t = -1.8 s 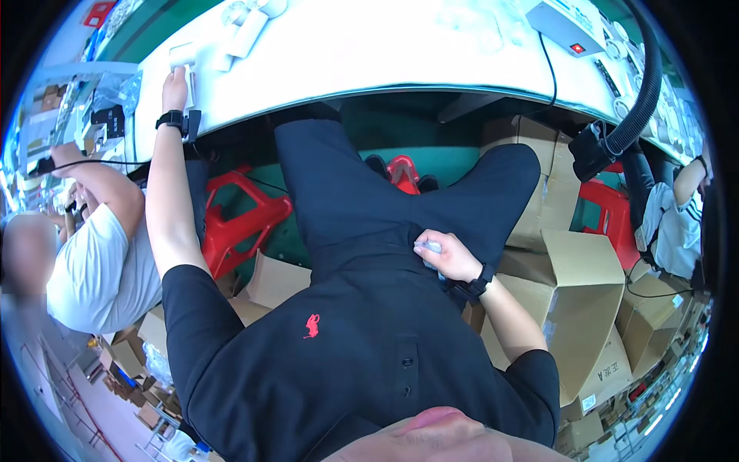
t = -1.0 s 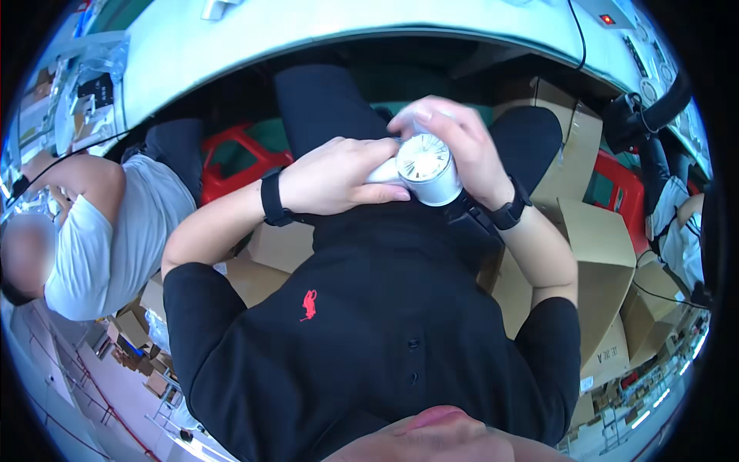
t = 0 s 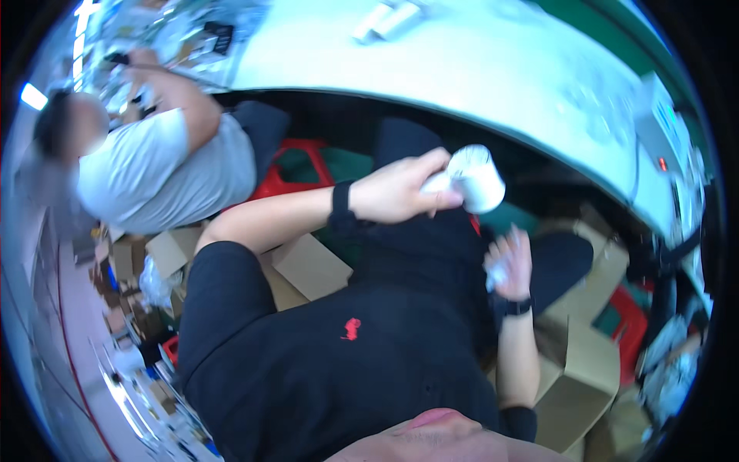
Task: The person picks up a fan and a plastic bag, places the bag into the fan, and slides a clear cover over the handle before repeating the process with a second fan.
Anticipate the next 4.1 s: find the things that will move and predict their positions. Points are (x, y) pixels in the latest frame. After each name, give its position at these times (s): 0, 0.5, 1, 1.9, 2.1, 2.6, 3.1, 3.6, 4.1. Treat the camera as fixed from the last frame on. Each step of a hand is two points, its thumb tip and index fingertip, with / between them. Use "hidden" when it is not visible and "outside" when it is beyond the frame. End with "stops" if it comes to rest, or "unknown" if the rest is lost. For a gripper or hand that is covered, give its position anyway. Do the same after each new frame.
white handheld fan: (462, 182) (327, 30) stops
crumpled wad of clear plastic bags: (497, 273) (503, 286) (504, 292) (520, 280) (523, 264) (512, 244) (500, 250) (493, 249) (503, 244)
clear plastic bag: hidden (583, 96) (583, 96) (560, 60) (532, 51) (518, 147) (514, 188) (506, 181) (484, 159)
clear plastic handle cover: hidden hidden hidden (561, 61) (534, 52) (520, 148) (511, 185) (504, 177) (472, 144)
left hand: (460, 192)/(449, 178) (330, 28)/(316, 31) (463, 37)/(474, 26) (561, 82)/(547, 60) (546, 72)/(528, 64) (526, 159)/(513, 120) (521, 204)/(517, 178) (522, 202)/(519, 179) (504, 163)/(501, 146)
right hand: (518, 230)/(512, 242) (523, 252)/(520, 271) (526, 266)/(522, 289) (542, 245)/(539, 267) (545, 231)/(542, 253) (533, 210)/(523, 207) (517, 213)/(507, 221) (512, 212)/(501, 215) (523, 214)/(515, 209)

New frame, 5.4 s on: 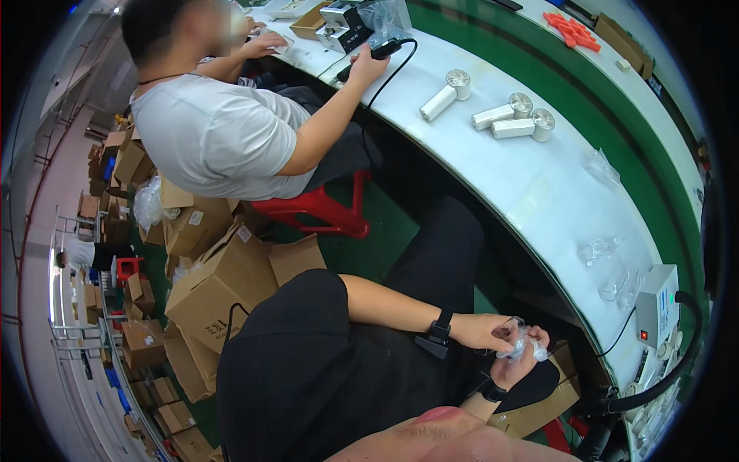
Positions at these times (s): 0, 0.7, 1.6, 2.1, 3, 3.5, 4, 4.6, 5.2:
white handheld fan: hidden hidden hidden hidden (636, 380) (640, 366) (532, 456) (490, 410) (491, 366)
crumpled wad of clear plastic bags: (522, 349) (513, 364) (471, 404) (480, 410) (616, 410) (632, 382) outside (507, 427) (506, 377)
clear plastic handle cover: (508, 333) (523, 272) (539, 405) (535, 411) (478, 324) (470, 313) (494, 375) (468, 380) (479, 354)
left hand: (508, 354)/(511, 343) (521, 282)/(522, 278) (533, 419)/(541, 412) (527, 424)/(536, 417) (474, 336)/(482, 332) (473, 326)/(480, 321) (487, 381)/(505, 380) (455, 385)/(481, 385) (476, 366)/(495, 355)
right hand: (531, 338)/(539, 330) (535, 351)/(535, 350) (501, 402)/(501, 398) (500, 407)/(505, 402) (622, 401)/(622, 401) (624, 374)/(634, 388) (514, 461)/(536, 458) (487, 420)/(506, 413) (483, 372)/(505, 361)

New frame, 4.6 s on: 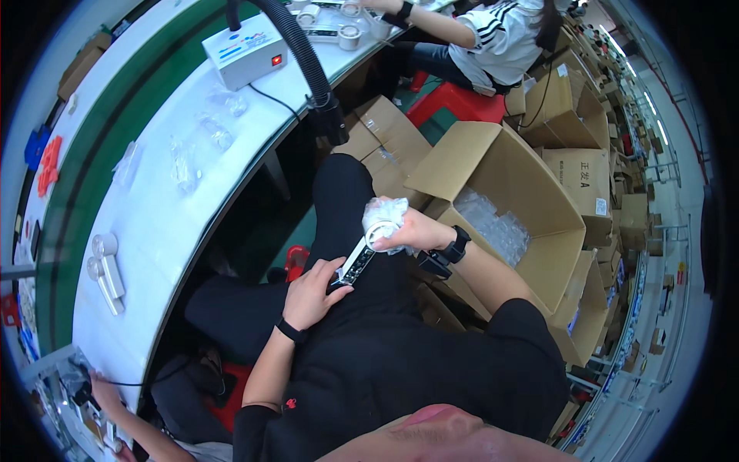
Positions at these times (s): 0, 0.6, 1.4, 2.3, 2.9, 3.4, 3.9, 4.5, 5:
white handheld fan: (365, 248) (316, 264) (337, 282) (324, 328) (332, 295) (334, 300) (323, 292) (331, 296) (321, 292)
crumpled wad of clear plastic bags: (387, 215) (327, 240) (333, 238) (339, 294) (322, 242) (333, 245) (345, 259) (332, 252) (322, 209)
clear plastic handle cover: (339, 278) (307, 278) (323, 293) (314, 344) (328, 309) (331, 311) (314, 304) (328, 308) (320, 303)
small crumpled clear plastic bag: hidden hidden hidden hidden hidden hidden (358, 224) (301, 247) (301, 247)
left hand: (348, 290)/(343, 260) (322, 275)/(310, 254) (336, 293)/(330, 287) (319, 311)/(335, 323) (334, 302)/(330, 308) (339, 303)/(332, 314) (332, 307)/(315, 293) (338, 317)/(316, 305) (328, 309)/(308, 297)
right hand: (377, 247)/(371, 222) (321, 273)/(311, 244) (328, 255)/(329, 264) (323, 298)/(323, 300) (325, 258)/(323, 276) (335, 262)/(329, 277) (338, 253)/(332, 269) (324, 261)/(321, 283) (304, 205)/(300, 217)

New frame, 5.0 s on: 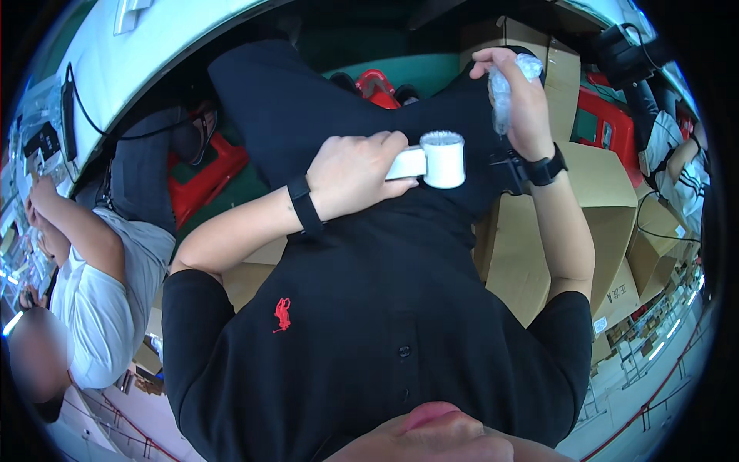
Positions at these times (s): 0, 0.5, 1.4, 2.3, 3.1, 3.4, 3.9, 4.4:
white handheld fan: (427, 162) (411, 176) (413, 183) (410, 159) (426, 160) (384, 118) (87, 57) (113, 23)
crumpled wad of clear plastic bags: (506, 88) (453, 133) (458, 152) (452, 101) (467, 111) (466, 120) (461, 113) (458, 119)
clear plastic handle cover: (404, 166) (384, 184) (382, 189) (383, 168) (403, 164) (358, 131) (98, 70) (121, 34)
left hand: (408, 180)/(397, 148) (406, 184)/(393, 176) (399, 205)/(388, 190) (403, 172)/(396, 167) (417, 177)/(407, 155) (377, 140)/(371, 119) (83, 53)/(99, 45) (112, 21)/(120, 27)
right hand: (495, 65)/(471, 67) (436, 126)/(413, 146) (453, 126)/(439, 146) (436, 89)/(411, 111) (444, 104)/(430, 120) (462, 91)/(450, 104) (457, 81)/(448, 92) (453, 89)/(444, 99)

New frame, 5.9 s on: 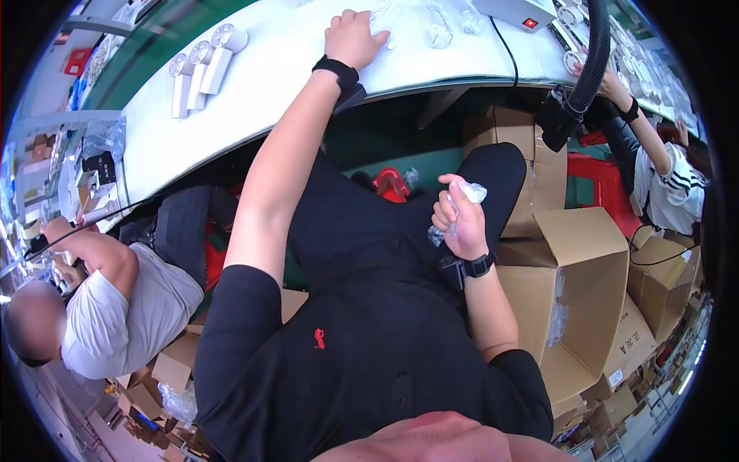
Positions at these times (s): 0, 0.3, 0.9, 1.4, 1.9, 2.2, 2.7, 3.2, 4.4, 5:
crumpled wad of clear plastic bags: (457, 208) (485, 191) (410, 215) (444, 203) (454, 177) (447, 172) (452, 166) (426, 167) (498, 266) (599, 152)
clear plastic bag: (383, 23) (403, 81) (388, 215) (410, 222) (416, 208) (404, 201) (417, 193) (422, 184) hidden hidden
clear plastic handle cover: (383, 23) (396, 85) (383, 215) (399, 228) (411, 213) (404, 204) (412, 198) (424, 199) (521, 178) (518, 179)
left hand: (389, 32)/outside (399, 101)/(389, 79) (396, 221)/(397, 205) (412, 231)/(415, 231) (415, 228)/(415, 215) (413, 216)/(415, 195) (423, 208)/(419, 178) (431, 208)/(435, 180) (529, 198)/(531, 178) (533, 180)/(534, 168)
right hand: (456, 186)/(441, 182) (466, 171)/(464, 147) (399, 219)/(398, 218) (435, 194)/(429, 197) (453, 137)/(455, 155) (440, 147)/(433, 158) (435, 156)/(431, 165) (447, 144)/(435, 154) (513, 241)/(496, 251) (605, 125)/(599, 122)

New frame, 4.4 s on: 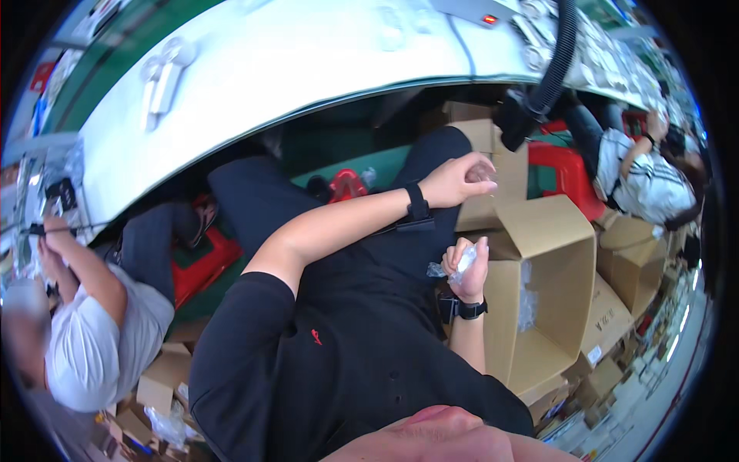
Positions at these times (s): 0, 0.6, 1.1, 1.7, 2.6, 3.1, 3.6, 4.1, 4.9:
white handheld fan: hidden hidden (541, 50) (556, 127) (413, 200) (384, 246) (395, 258) (388, 276) (374, 292)
crumpled wad of clear plastic bags: (458, 263) (559, 143) (565, 137) (571, 130) (454, 228) (432, 233) (409, 207) (409, 226) (410, 237)
clear plastic handle cover: (477, 174) (474, 175) (434, 193) (390, 158) (355, 173) (360, 250) (376, 269) (370, 288) (352, 306)
left hand: (486, 194)/(488, 174) (490, 176)/(491, 163) (443, 177)/(447, 164) (391, 153)/(395, 131) (369, 184)/(380, 156) (368, 259)/(379, 237) (385, 273)/(379, 266) (386, 281)/(380, 285) (369, 287)/(368, 308)
right hand: (472, 238)/(456, 248) (565, 116)/(559, 113) (517, 56)/(545, 63) (561, 113)/(558, 108) (443, 227)/(445, 195) (411, 264)/(395, 217) (392, 222)/(386, 233) (397, 236)/(384, 251) (394, 236)/(378, 250)

